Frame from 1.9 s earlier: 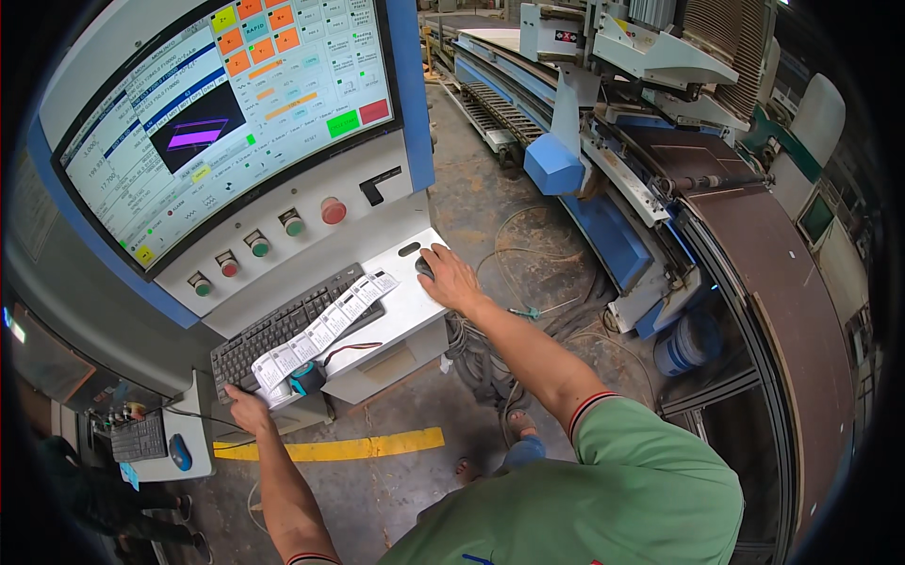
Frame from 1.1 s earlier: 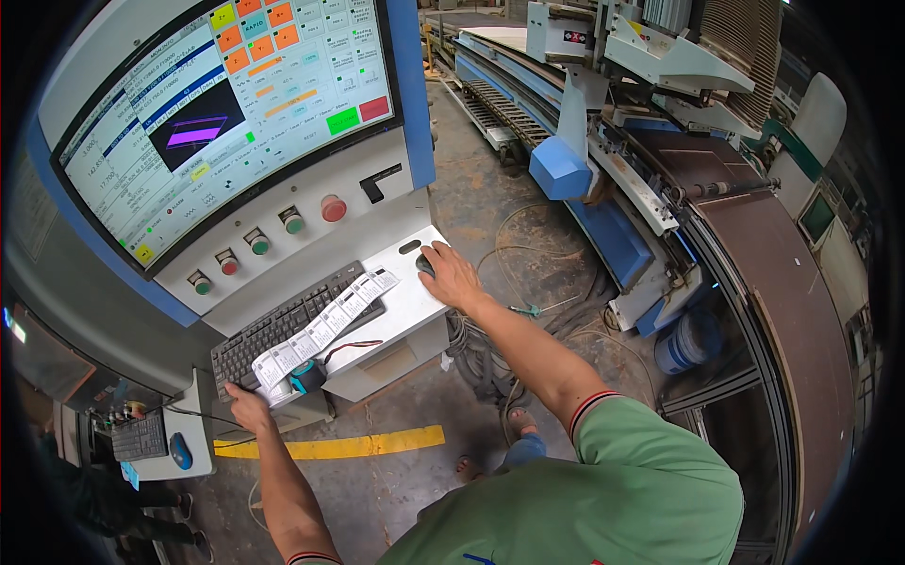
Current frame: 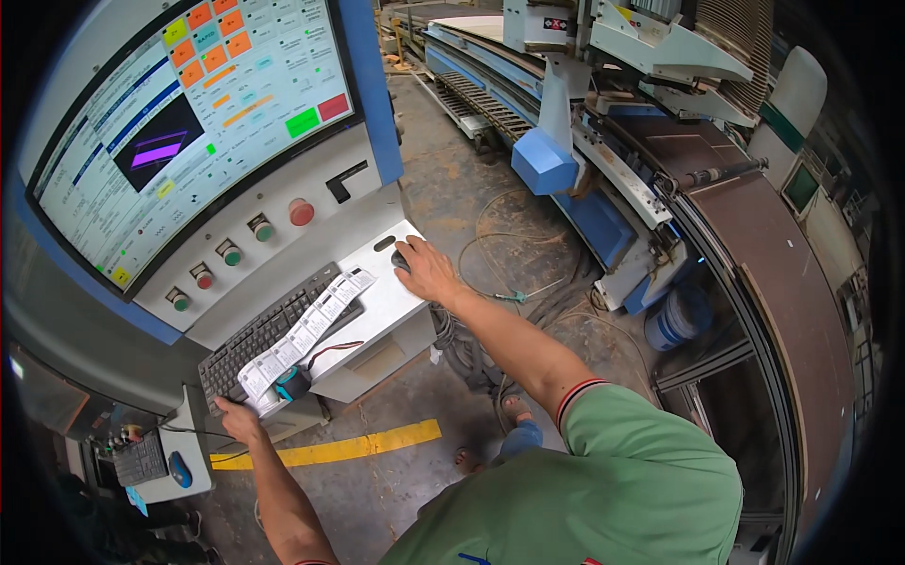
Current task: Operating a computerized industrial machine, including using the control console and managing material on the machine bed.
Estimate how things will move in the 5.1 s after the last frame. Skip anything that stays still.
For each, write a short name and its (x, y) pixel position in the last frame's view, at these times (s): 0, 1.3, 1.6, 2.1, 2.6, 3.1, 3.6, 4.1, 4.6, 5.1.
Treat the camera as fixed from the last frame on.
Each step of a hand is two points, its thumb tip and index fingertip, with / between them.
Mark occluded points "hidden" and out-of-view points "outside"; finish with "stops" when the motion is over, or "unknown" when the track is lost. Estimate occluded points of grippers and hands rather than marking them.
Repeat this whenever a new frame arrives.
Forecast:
black computer mouse: (404, 261) (401, 257) (403, 256) (407, 252) (421, 246) (414, 242) (419, 234) (415, 231) (411, 234) (410, 246)
left hand: (215, 393)/(236, 412) (217, 393)/(236, 415) (218, 394)/(237, 416) (220, 390)/(239, 412) (228, 384)/(254, 399) (222, 384)/(247, 394) (222, 378)/(246, 387) (220, 376)/(244, 384) (217, 378)/(241, 387) (212, 383)/(230, 396)

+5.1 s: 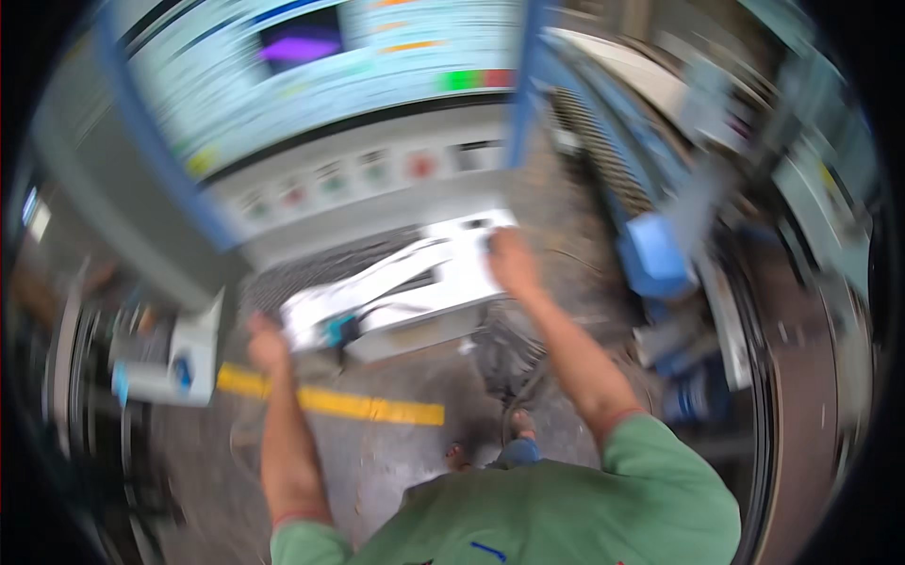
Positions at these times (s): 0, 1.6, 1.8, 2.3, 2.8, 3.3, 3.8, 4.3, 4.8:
black computer mouse: (496, 247) (475, 248) stops

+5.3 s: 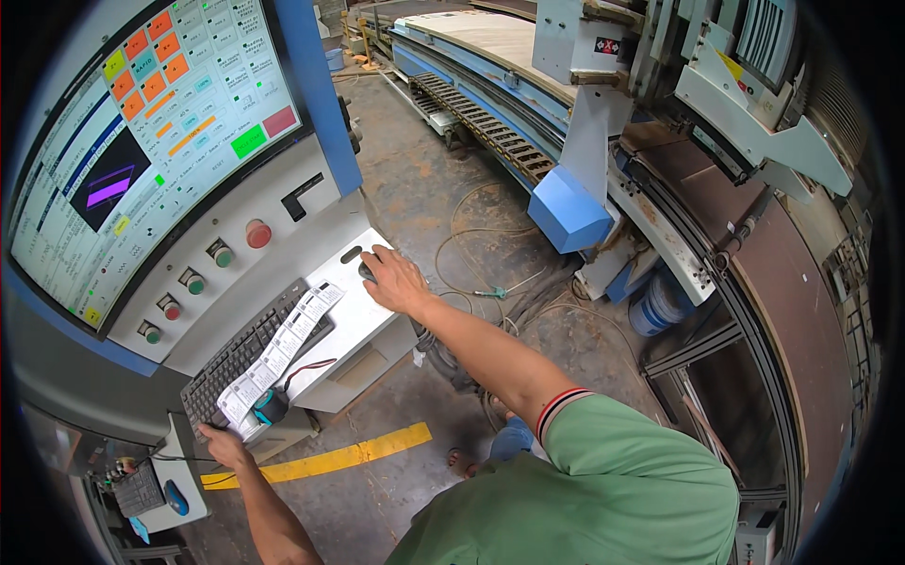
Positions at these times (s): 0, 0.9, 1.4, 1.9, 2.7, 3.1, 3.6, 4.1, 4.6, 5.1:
left hand: (198, 420)/(221, 438) (197, 416)/(218, 434) (195, 415)/(215, 433) (205, 418)/(197, 424) (206, 430)/(195, 433) (209, 421)/(196, 427) (195, 424)/(207, 442) stops

